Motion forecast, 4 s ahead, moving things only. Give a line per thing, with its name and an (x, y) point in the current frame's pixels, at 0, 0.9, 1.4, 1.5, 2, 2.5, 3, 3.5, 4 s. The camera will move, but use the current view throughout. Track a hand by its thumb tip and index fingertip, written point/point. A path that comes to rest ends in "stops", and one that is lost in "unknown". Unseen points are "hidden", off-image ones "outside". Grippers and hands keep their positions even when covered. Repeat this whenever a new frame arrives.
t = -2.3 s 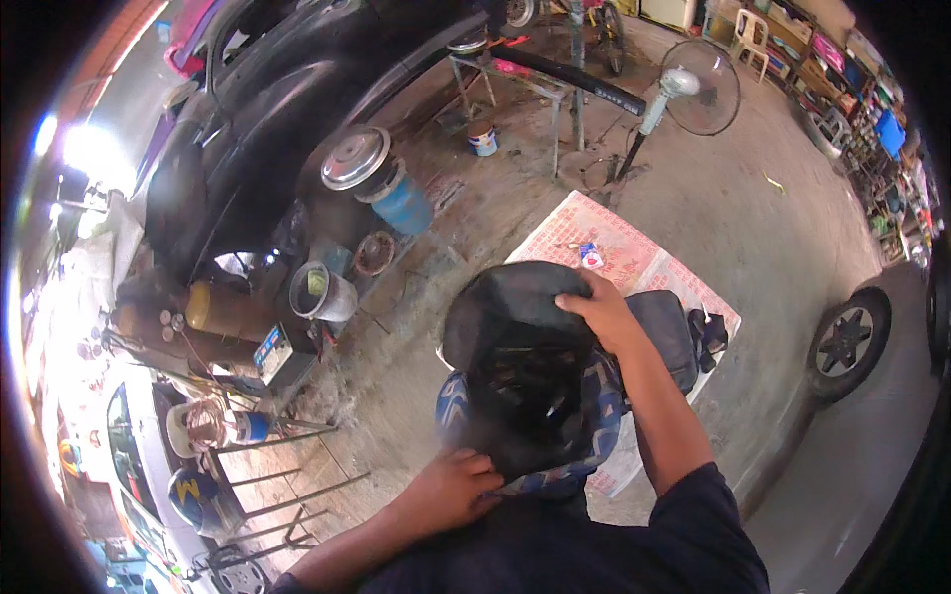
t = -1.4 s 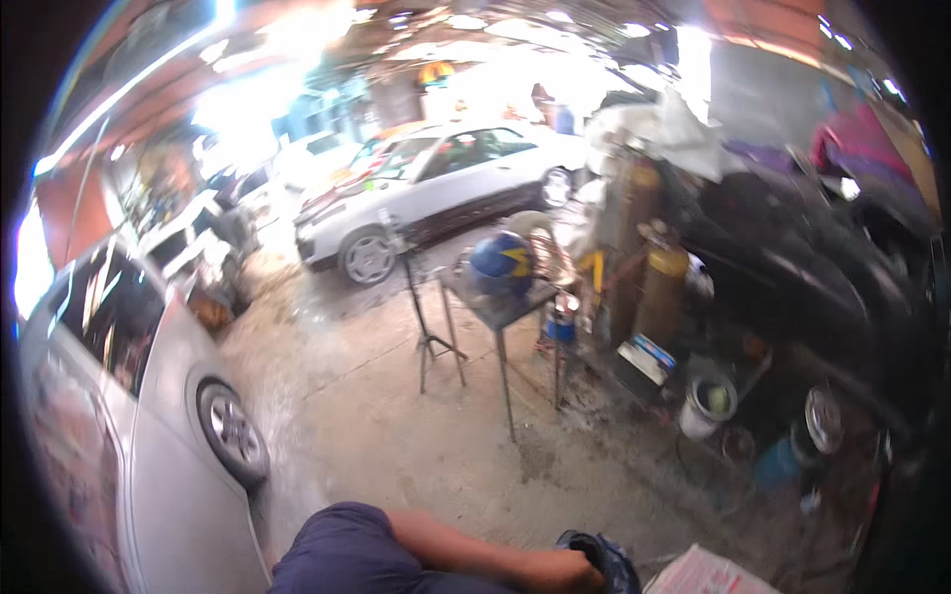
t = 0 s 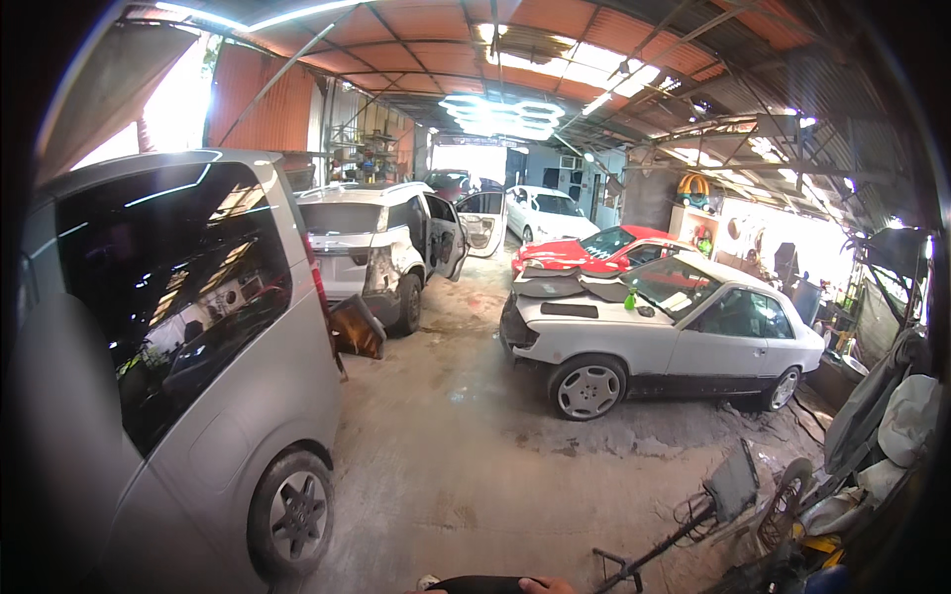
blue patterned bag with black flap: (478, 585) (458, 340) (449, 303) (448, 293) (449, 274) (456, 259) (471, 248) (483, 242) (484, 238)
left hand: outside (437, 358)/(438, 359) (435, 317)/(437, 316) (435, 308)/(438, 307) (438, 284)/(439, 284) (446, 267)/(446, 268) (463, 254)/(464, 254) (478, 249)/(477, 249) (481, 245)/(479, 245)
right hand: (521, 582)/(515, 586) (488, 343)/(485, 353) (470, 299)/(471, 309) (470, 290)/(471, 301) (468, 272)/(467, 280) (470, 258)/(469, 265) (484, 250)/(484, 256) (495, 242)/(495, 248) (501, 237)/(500, 241)

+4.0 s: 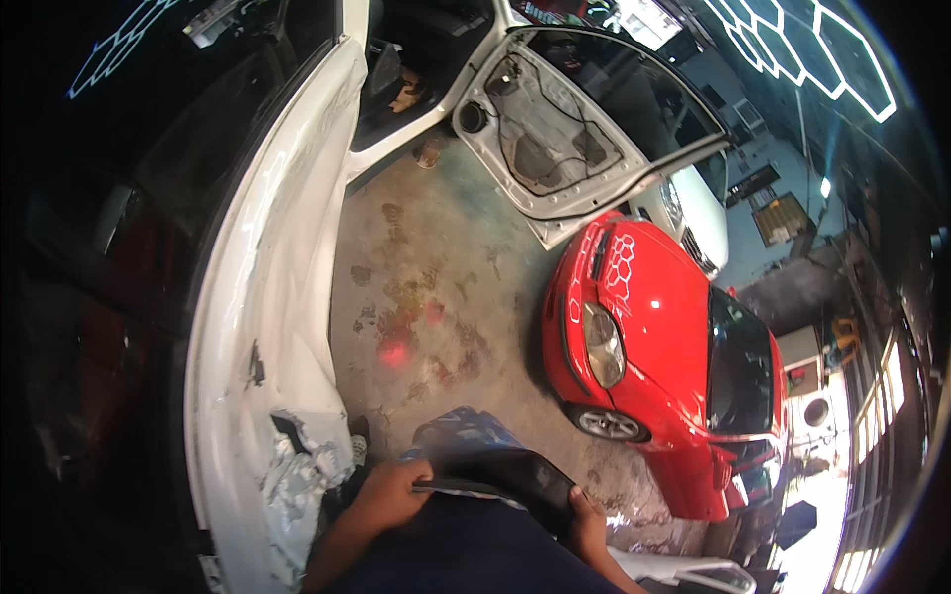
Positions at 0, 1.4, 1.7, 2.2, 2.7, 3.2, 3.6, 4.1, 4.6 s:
blue patterned bag with black flap: (487, 460) (486, 218) (443, 206) (424, 208) stops
dented white rear car door: (260, 312) (260, 312) (260, 312) (260, 312) (260, 312) (207, 205) (211, 201) (173, 171) (170, 160)
left hand: (432, 491)/(423, 486) (463, 233)/(465, 235) (429, 225)/(429, 226) (433, 250)/(431, 240) (457, 284)/(441, 289) (300, 101)/(287, 71) (309, 108)/(285, 87) (260, 89)/(235, 73) (259, 58)/(240, 49)
right hand: (576, 490)/(556, 492) (527, 210)/(520, 218) (477, 196)/(472, 202) (455, 238)/(454, 229) (485, 306)/(486, 309) (489, 276)/(493, 280) (487, 272)/(488, 276) (478, 289)/(482, 292) (467, 270)/(468, 272)

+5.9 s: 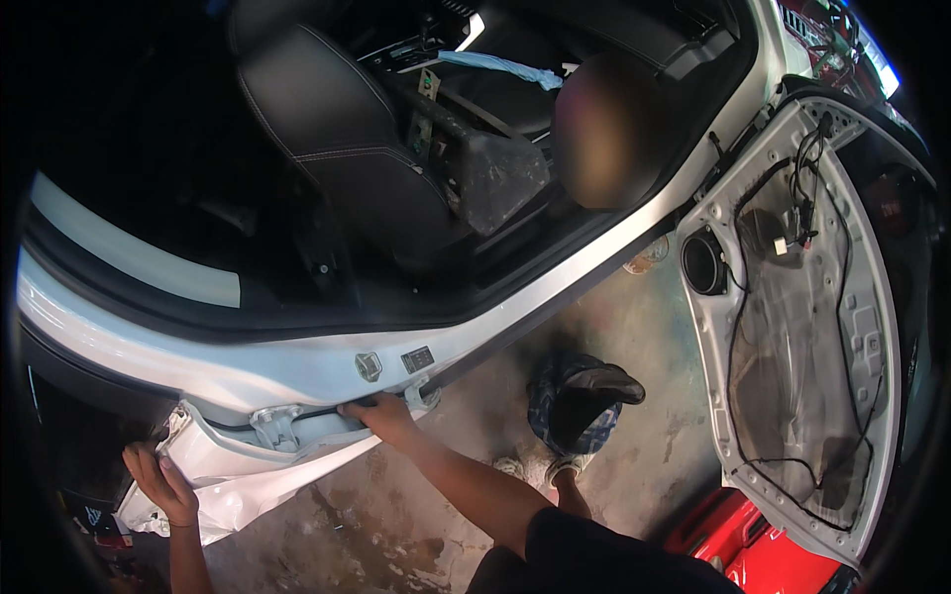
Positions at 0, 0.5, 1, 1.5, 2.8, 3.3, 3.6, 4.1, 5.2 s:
dented white rear car door: (196, 463) (198, 463) (210, 523) (259, 586) (227, 457) (222, 470) (228, 476) (218, 469) (215, 462)
yellow-handled screwdriver: hidden hidden hidden hidden (469, 464) (367, 394) hidden hidden (361, 413)
left hand: (161, 459)/(143, 439) (163, 463)/(145, 442) (163, 497)/(140, 472) (168, 515)/(140, 498) (168, 455)/(167, 445) (165, 458)/(158, 435) stops
right hand: (342, 408)/(358, 403) (340, 411)/(360, 406) (533, 318)/(534, 321) (569, 129)/(564, 124) (482, 484)/(471, 453) (382, 421)/(367, 404) (376, 406)/(370, 397) (376, 396)/(374, 390) (393, 440)/(383, 406)

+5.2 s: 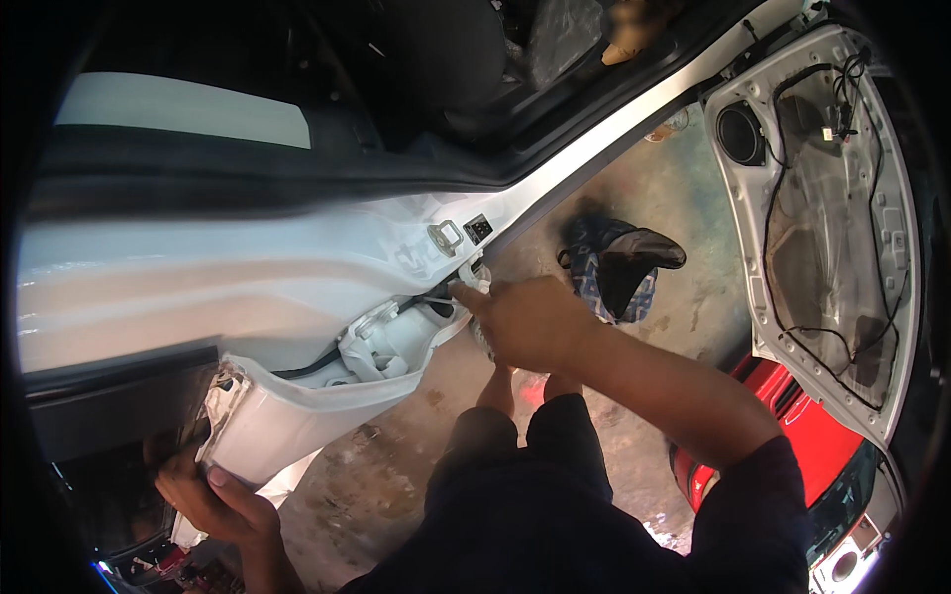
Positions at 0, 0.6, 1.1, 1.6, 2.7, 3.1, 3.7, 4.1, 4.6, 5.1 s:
dented white rear car door: (250, 425) (250, 422) (225, 440) (210, 441) (222, 449) (245, 438) (253, 422) (242, 457) stops
yellow-handled screwdriver: (449, 301) (455, 305) (473, 284) (451, 282) (445, 300) (446, 304) (468, 312) (475, 295) (496, 277) (517, 259)
left hand: (211, 468)/(191, 439) (212, 468)/(194, 441) (208, 476)/(186, 442) (201, 477)/(178, 449) (211, 480)/(189, 448) (216, 476)/(195, 443) (215, 476)/(190, 442) (542, 417)/(514, 364) (502, 281)/(433, 303) (509, 297)/(426, 308)
right hand: (497, 325)/(474, 287) (509, 333)/(491, 310) (518, 305)/(491, 284) (496, 289)/(466, 280) (504, 335)/(469, 303) (476, 330)/(458, 302) (480, 319)/(465, 311) (492, 300)/(477, 290) (503, 296)/(488, 293) (531, 262)/(500, 251)

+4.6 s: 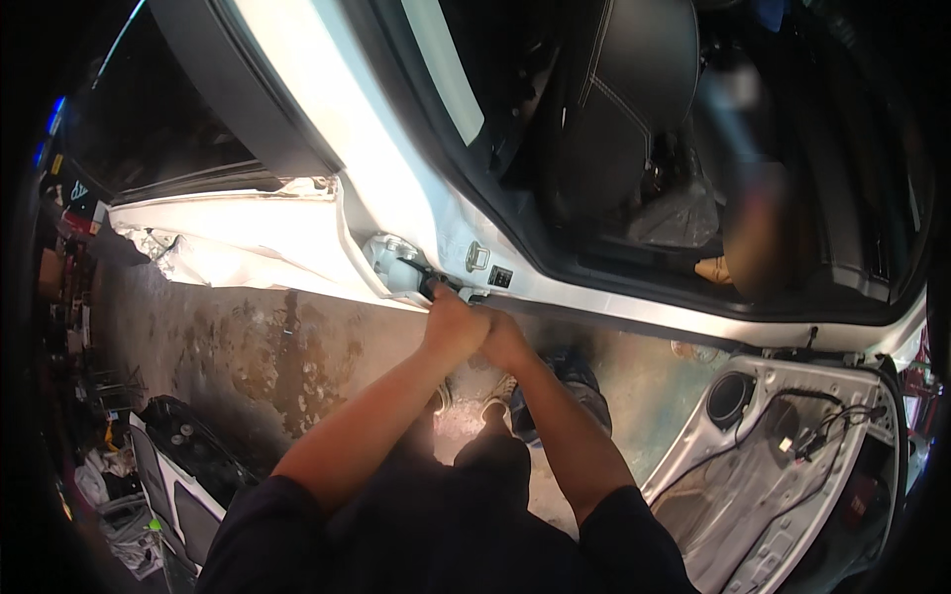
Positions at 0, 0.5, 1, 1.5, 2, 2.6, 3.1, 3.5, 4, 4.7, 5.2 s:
yellow-handled screwdriver: (475, 308) (497, 312) (461, 291) (454, 284) (455, 284) (480, 301) (457, 287) stops
left hand: (476, 315)/(427, 284) (470, 329)/(420, 282) (474, 321)/(422, 283) (471, 319)/(421, 282) (465, 315)/(420, 277) (453, 328)/(412, 276) (451, 329)/(412, 296) (444, 330)/(399, 280) (444, 330)/(401, 278) (426, 337)/(413, 279) (429, 343)/(418, 293)
right hand: (467, 325)/(461, 315) (503, 322)/(494, 298) (471, 297)/(467, 284) (463, 287)/(460, 282) (463, 288)/(462, 285) (482, 302)/(479, 298) (460, 289)/(464, 297) stops

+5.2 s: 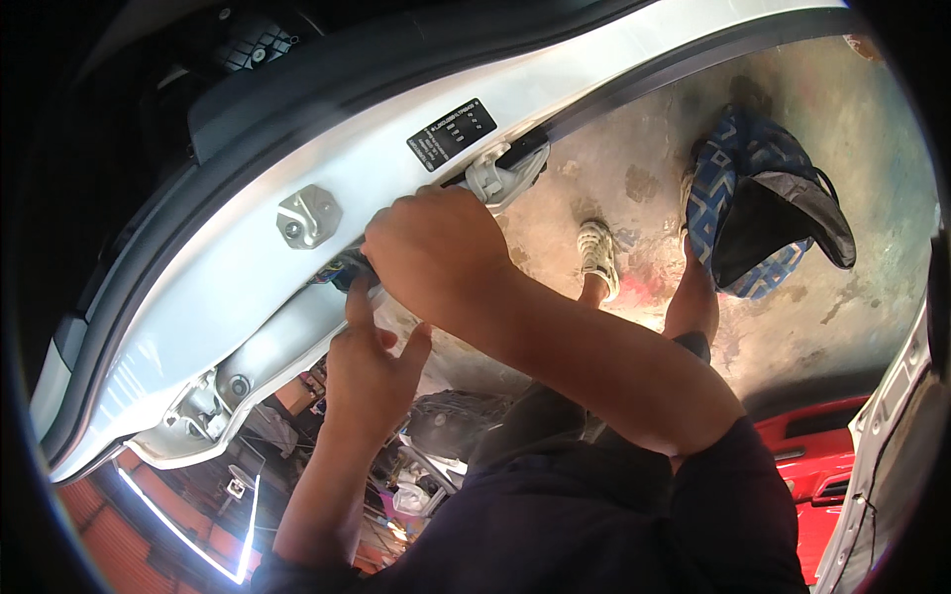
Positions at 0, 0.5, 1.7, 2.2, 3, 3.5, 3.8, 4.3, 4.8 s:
yellow-handled screwdriver: (360, 247) (349, 260) (361, 252) (360, 256) (357, 255) (358, 248) (379, 240) (368, 247) hidden
left hand: (423, 334)/(361, 283) (438, 322)/(370, 274) (437, 307)/(377, 271) (433, 308)/(375, 263) (442, 310)/(396, 267) (441, 318)/(373, 268) (435, 325)/(357, 270) (399, 340)/(300, 305) (421, 332)/(337, 256)
right hand: (374, 251)/(400, 252) (392, 279)/(401, 272) (372, 258)/(417, 254) (372, 260)/(409, 252) (373, 257)/(408, 256) (377, 250)/(411, 238) (378, 244)/(409, 231) (379, 251)/(407, 236) (378, 248)/(400, 227)

